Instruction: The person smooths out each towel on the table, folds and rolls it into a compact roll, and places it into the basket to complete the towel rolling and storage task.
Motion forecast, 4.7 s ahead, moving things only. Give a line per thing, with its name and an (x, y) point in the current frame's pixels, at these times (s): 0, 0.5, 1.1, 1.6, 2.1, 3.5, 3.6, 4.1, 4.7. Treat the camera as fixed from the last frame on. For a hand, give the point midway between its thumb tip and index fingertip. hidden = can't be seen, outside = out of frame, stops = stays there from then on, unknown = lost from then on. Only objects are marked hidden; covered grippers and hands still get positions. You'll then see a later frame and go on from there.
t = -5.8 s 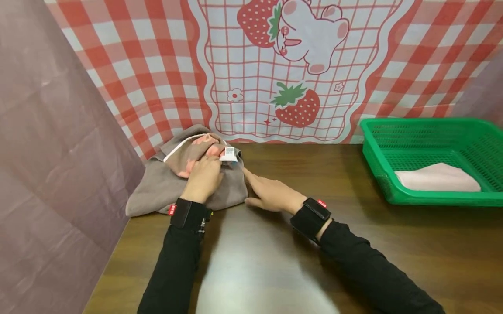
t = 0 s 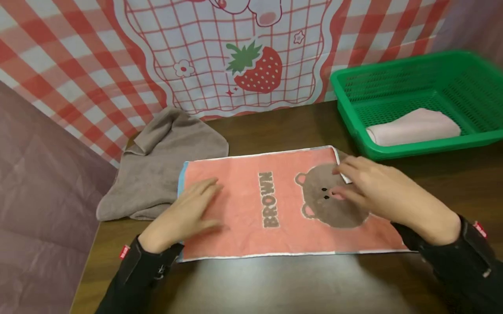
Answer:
coral and brown bear-print towel: (289, 204) (283, 205) (284, 205) (286, 222) (288, 227) (303, 210) (306, 209) (324, 208) (296, 206)
left hand: (225, 201) (205, 177) (190, 169) (167, 210) (165, 234) (290, 209) (299, 208) (325, 202) (288, 163)
right hand: (337, 183) (347, 167) (360, 168) (406, 193) (419, 220) (386, 177) (378, 177) (335, 166) (294, 169)

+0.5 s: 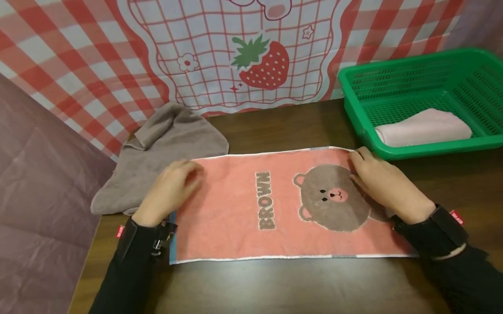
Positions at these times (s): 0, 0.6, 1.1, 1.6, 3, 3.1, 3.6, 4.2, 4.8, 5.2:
coral and brown bear-print towel: (288, 205) (289, 206) (292, 223) (295, 229) (308, 211) (312, 210) (331, 210) (303, 207) (287, 208) (285, 211)
left hand: (208, 175) (193, 166) (170, 209) (167, 233) (296, 210) (305, 209) (331, 203) (295, 163) (262, 176) (249, 188)
right hand: (354, 168) (368, 169) (416, 196) (429, 224) (395, 178) (388, 179) (345, 168) (302, 170) (292, 184) (303, 200)

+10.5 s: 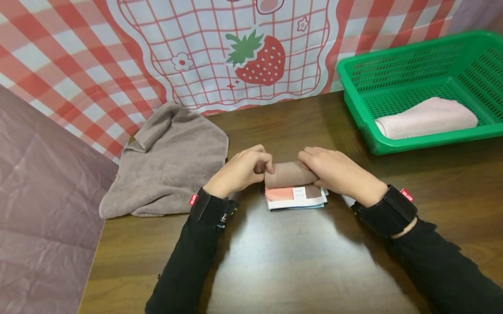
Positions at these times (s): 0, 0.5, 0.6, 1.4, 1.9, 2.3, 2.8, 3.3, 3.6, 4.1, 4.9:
coral and brown bear-print towel: (294, 181) (292, 191) (292, 191) (294, 193) (297, 198) (297, 214) (303, 216) (333, 209) (363, 191) (429, 140) (434, 120)
left hand: (273, 175) (274, 186) (275, 186) (287, 199) (289, 198) (292, 213) (301, 217) (325, 212) (350, 192) (409, 145) (424, 124)
right hand: (314, 175) (309, 186) (306, 180) (309, 195) (303, 201) (309, 210) (310, 213) (339, 206) (369, 190) (433, 146) (438, 116)

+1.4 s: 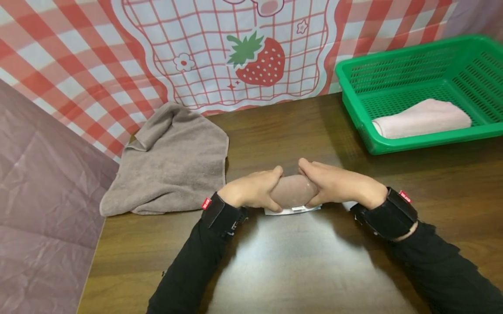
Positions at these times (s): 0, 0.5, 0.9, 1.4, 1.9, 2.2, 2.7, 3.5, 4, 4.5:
coral and brown bear-print towel: (293, 192) (296, 196) (296, 212) (301, 214) (331, 206) (360, 189) (422, 139) (428, 120) (424, 118) (414, 125)
left hand: (286, 197) (288, 197) (291, 211) (300, 215) (324, 210) (348, 191) (404, 144) (419, 125) (415, 121) (398, 128)
right hand: (308, 193) (302, 199) (308, 208) (309, 211) (337, 204) (366, 189) (427, 146) (432, 117) (435, 119) (426, 130)

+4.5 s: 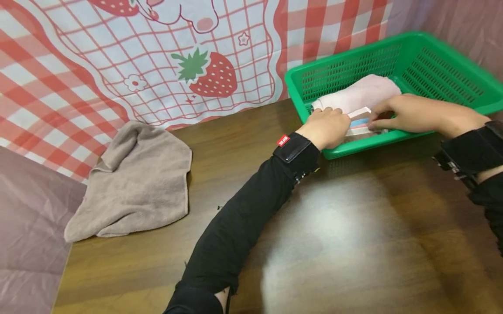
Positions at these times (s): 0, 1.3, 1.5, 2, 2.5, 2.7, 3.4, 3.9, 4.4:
coral and brown bear-print towel: (360, 125) (349, 126) stops
plain gray-brown towel: (135, 184) (135, 184) (135, 184) (135, 184) (135, 184) (131, 179) (133, 178) (159, 170) (184, 185)
left hand: (346, 129) (243, 184) (235, 191) (213, 201) (187, 199) (183, 209) (162, 206) (173, 198) (169, 185)
right hand: (372, 129) (274, 180) (264, 182) (224, 193) (196, 188) (194, 189) (199, 188) (208, 177) (223, 174)

